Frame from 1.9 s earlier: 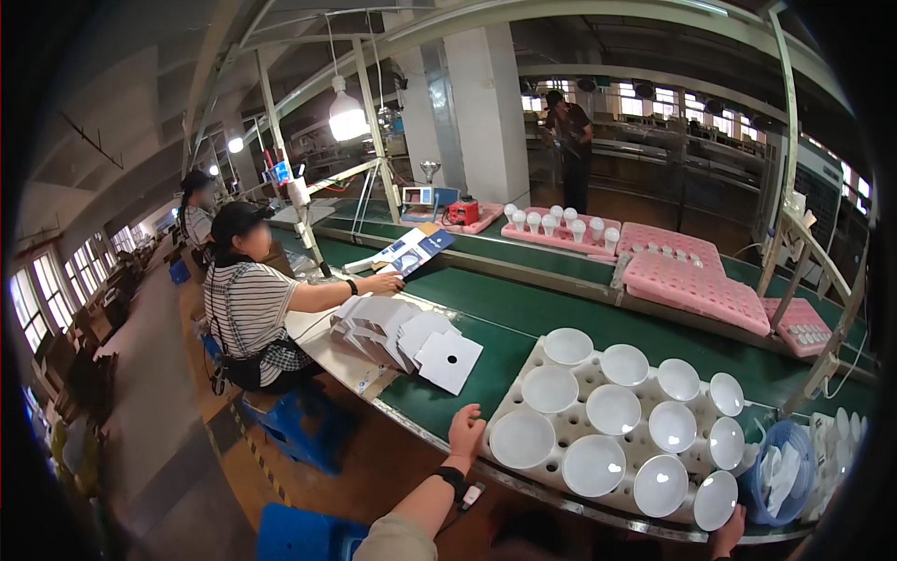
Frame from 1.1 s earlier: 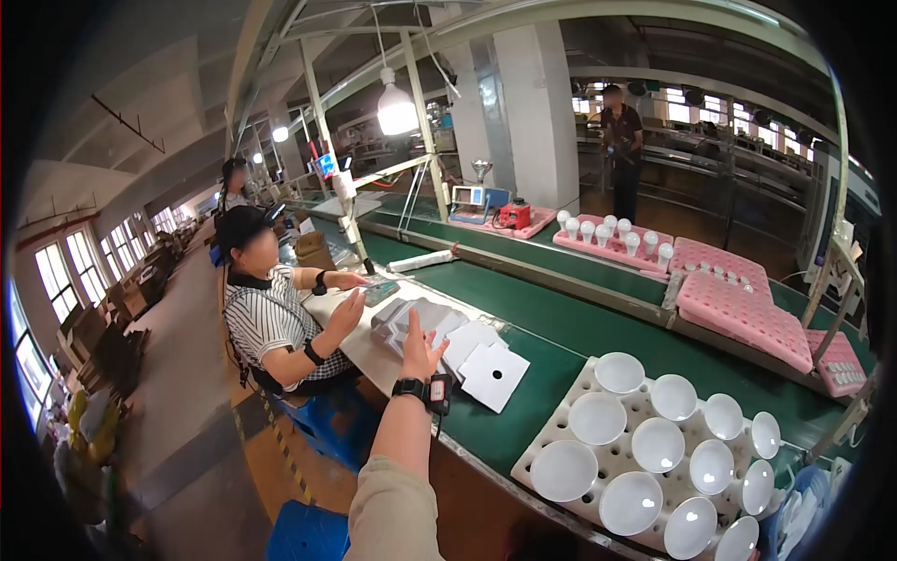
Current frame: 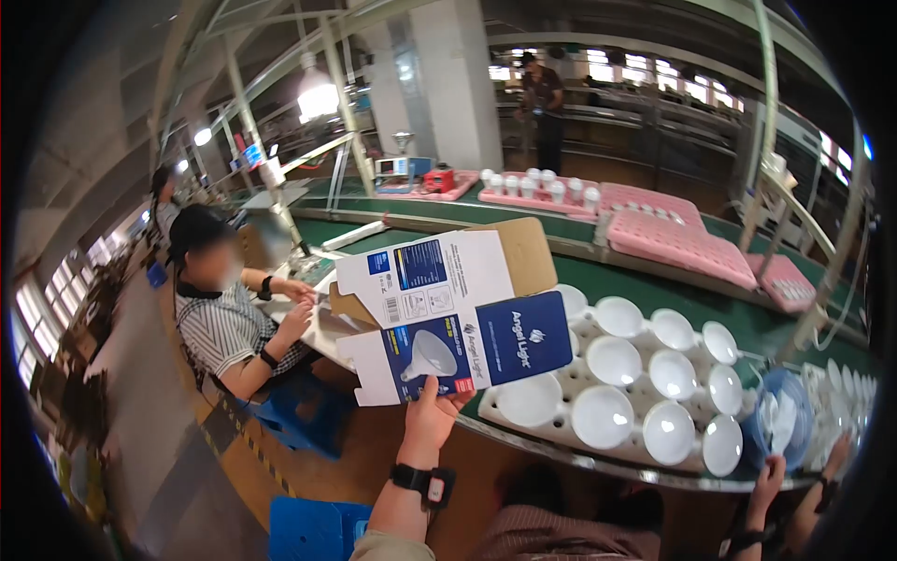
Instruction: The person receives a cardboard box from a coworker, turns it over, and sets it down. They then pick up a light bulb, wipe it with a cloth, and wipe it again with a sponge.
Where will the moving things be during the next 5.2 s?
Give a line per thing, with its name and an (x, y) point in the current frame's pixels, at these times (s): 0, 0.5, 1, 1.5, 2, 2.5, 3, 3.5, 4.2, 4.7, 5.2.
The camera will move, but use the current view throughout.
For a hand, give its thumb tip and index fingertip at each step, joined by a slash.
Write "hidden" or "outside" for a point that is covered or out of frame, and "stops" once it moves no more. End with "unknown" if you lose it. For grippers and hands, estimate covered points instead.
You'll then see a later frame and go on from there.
flat blue and white cardboard bulb box: (451, 317) (623, 399) (698, 452) (677, 448) (663, 426) (655, 420) (642, 417) (642, 417) (639, 417) (640, 420) (645, 424)
left hand: (430, 374)/(441, 360) (572, 475)/(593, 456) (542, 486)/(562, 450) (597, 483)/(600, 464) (592, 474)/(591, 457) (587, 465)/(586, 451) (575, 465)/(575, 451) (576, 464)/(576, 450) (573, 466)/(573, 452) (576, 471)/(576, 460) (588, 481)/(588, 469)
right hand: (767, 469)/(767, 463) (661, 529)/(661, 495) (759, 497)/(758, 468) (747, 458)/(731, 448) (703, 482)/(693, 472) (693, 474)/(684, 468) (683, 481)/(675, 470) (679, 488)/(672, 474) (680, 489)/(671, 477) (679, 492)/(671, 480) (686, 491)/(679, 479)

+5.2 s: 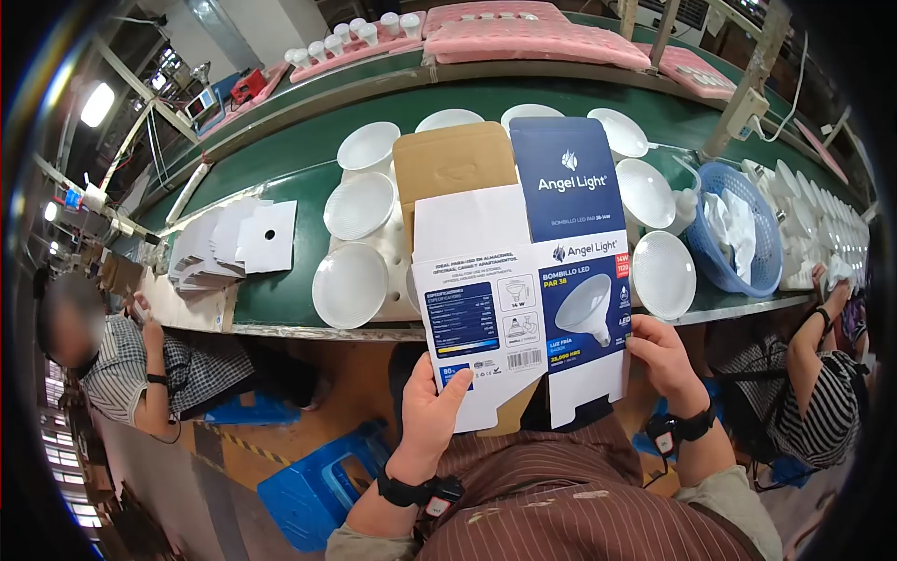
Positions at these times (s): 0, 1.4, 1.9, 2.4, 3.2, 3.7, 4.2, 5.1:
left hand: (467, 369)/(464, 351) (476, 382)/(472, 358) stops

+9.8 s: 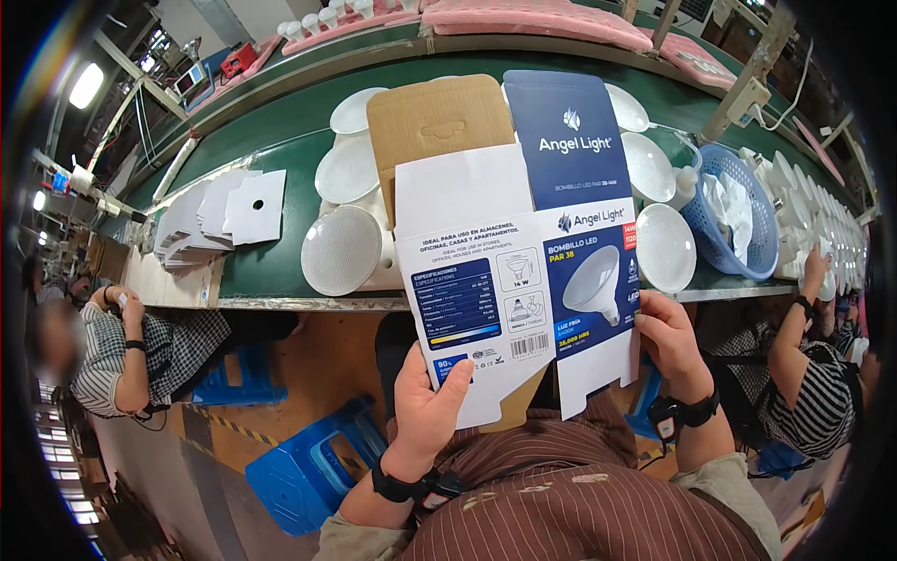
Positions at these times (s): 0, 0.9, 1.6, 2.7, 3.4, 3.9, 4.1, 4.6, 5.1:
flat blue and white cardboard bulb box: (533, 236) (529, 241) (529, 238) (544, 241) stops
left hand: (466, 362)/(461, 334) (468, 362)/(462, 334) (468, 363)/(463, 335) (473, 380)/(465, 333) (476, 393)/(465, 333) stops

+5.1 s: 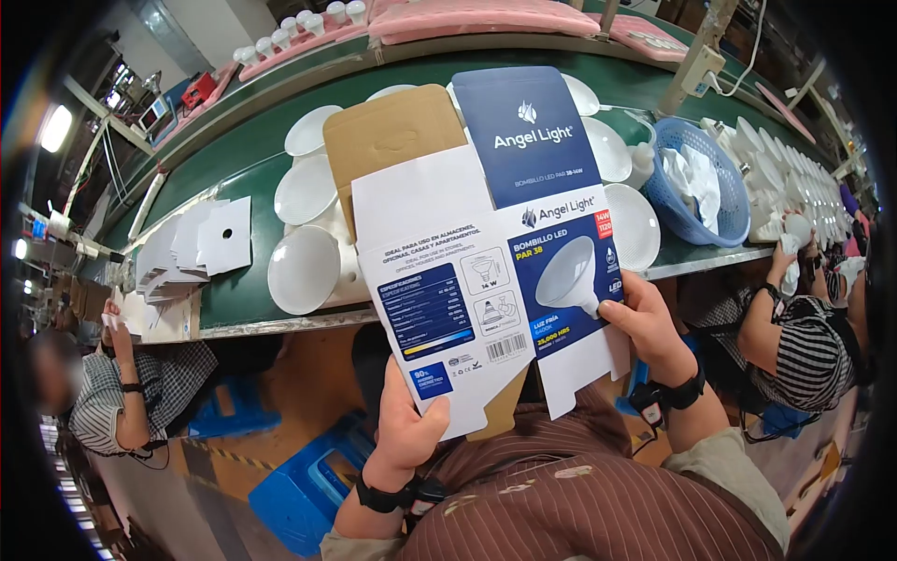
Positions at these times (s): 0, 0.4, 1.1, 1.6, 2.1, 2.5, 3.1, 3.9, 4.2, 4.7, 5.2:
flat blue and white cardboard bulb box: (499, 237) (500, 242) (502, 243) (499, 239) (485, 233) (482, 236) (477, 236) (468, 238) (461, 235) (452, 239) (452, 236)
left hand: (441, 398)/(425, 337) (444, 400)/(427, 340) (444, 404)/(427, 345) (440, 399)/(421, 341) (431, 397)/(409, 335) (427, 399)/(408, 338) (424, 398)/(404, 338) (412, 394)/(396, 334) (409, 386)/(391, 329) stops
right hand: (603, 304)/(589, 278) (604, 305)/(589, 279) (605, 307)/(590, 283) (599, 306)/(585, 279) (599, 303)/(582, 276) (601, 302)/(581, 281) (600, 297)/(579, 284) (604, 288)/(576, 284) (607, 280)/(572, 283) stops

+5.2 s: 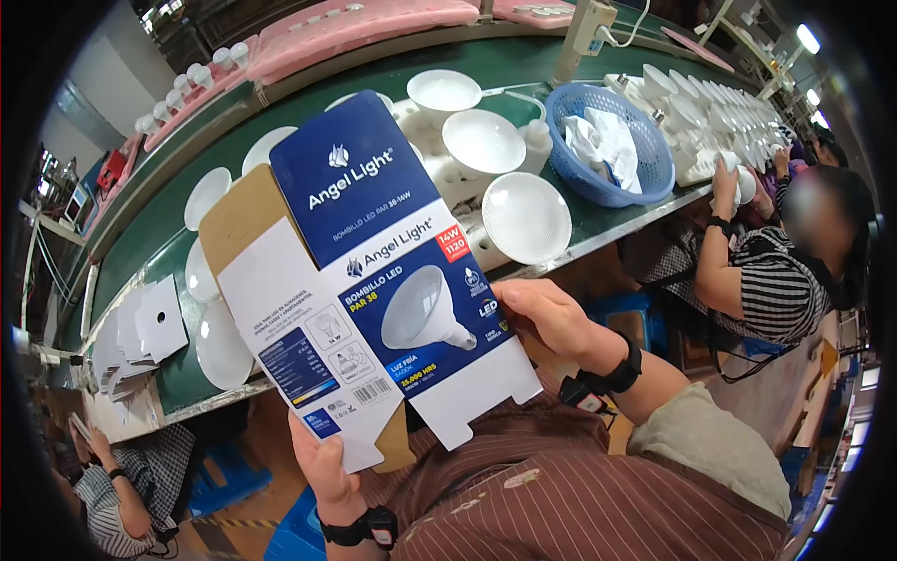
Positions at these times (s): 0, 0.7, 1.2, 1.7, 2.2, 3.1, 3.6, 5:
flat blue and white cardboard bulb box: (336, 286) (335, 287) (339, 293) (363, 280) (366, 280) (209, 366) (303, 305) (324, 285)
left hand: (335, 437)/(307, 383) (337, 444)/(308, 386) (343, 441)/(312, 391) (351, 444)/(324, 398) (357, 445)/(328, 400) (265, 453)/(240, 407) (278, 421)/(282, 383) (315, 421)/(320, 394)
right hand: (504, 289)/(466, 301) (502, 299)/(466, 311) (504, 303)/(477, 318) (516, 293)/(489, 308) (514, 299)/(490, 306) (407, 405)/(353, 394) (455, 298)/(441, 283) (463, 302)/(444, 288)

